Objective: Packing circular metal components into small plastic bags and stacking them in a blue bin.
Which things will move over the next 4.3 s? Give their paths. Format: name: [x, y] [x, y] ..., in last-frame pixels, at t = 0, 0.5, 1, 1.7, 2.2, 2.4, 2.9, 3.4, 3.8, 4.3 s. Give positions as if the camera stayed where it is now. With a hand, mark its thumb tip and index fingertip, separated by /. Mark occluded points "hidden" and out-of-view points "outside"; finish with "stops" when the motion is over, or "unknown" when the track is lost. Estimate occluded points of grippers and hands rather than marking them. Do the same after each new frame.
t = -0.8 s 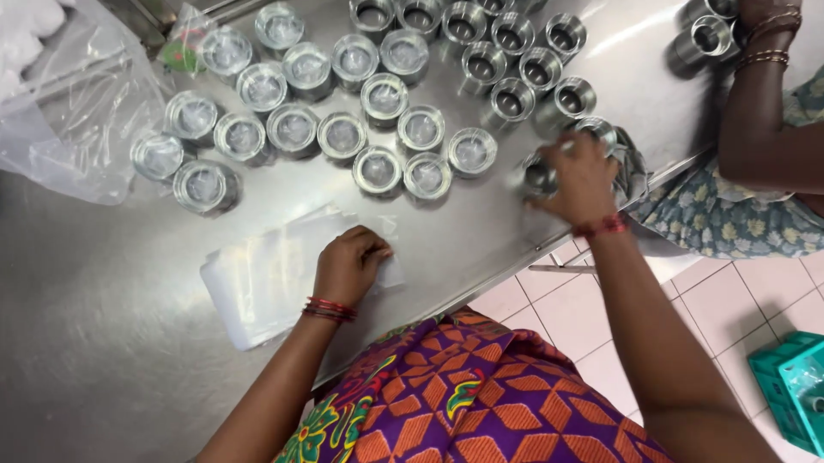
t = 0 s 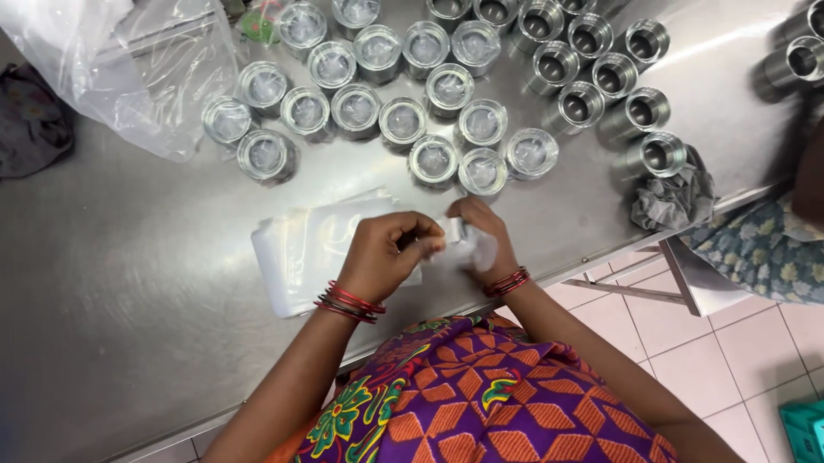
circular steel ring: [456, 231] [432, 237] [353, 165] stops
circular steel ring: [578, 107] [578, 107] [578, 107] [469, 249] [445, 235] [432, 238] [419, 149] [404, 127] stops
circular steel ring: [552, 66] [552, 66] [552, 66] [552, 66] [552, 66] [552, 66] [552, 66] [549, 77] [574, 181] hidden
small clear plastic bag: [465, 247] [433, 241] [353, 165] stops
small clear plastic bag: hidden hidden [420, 271] [441, 248] [457, 248] [438, 255] [418, 154] [404, 127] stops
left hand: [440, 244]/[438, 229] [423, 246]/[420, 222] [419, 270]/[422, 264] [435, 247]/[434, 240] [428, 240]/[427, 228] [421, 249]/[422, 225] [416, 260]/[402, 230] [421, 261]/[422, 255] [424, 247]/[422, 244] [446, 243]/[447, 237]
right hand: [438, 244]/[451, 218] [437, 252]/[441, 225] [472, 159]/[472, 127] [489, 266]/[486, 224] [438, 247]/[442, 217] [437, 248]/[446, 226] [441, 171]/[434, 150] [523, 112]/[558, 71] [559, 204]/[571, 161] [483, 257]/[478, 212]

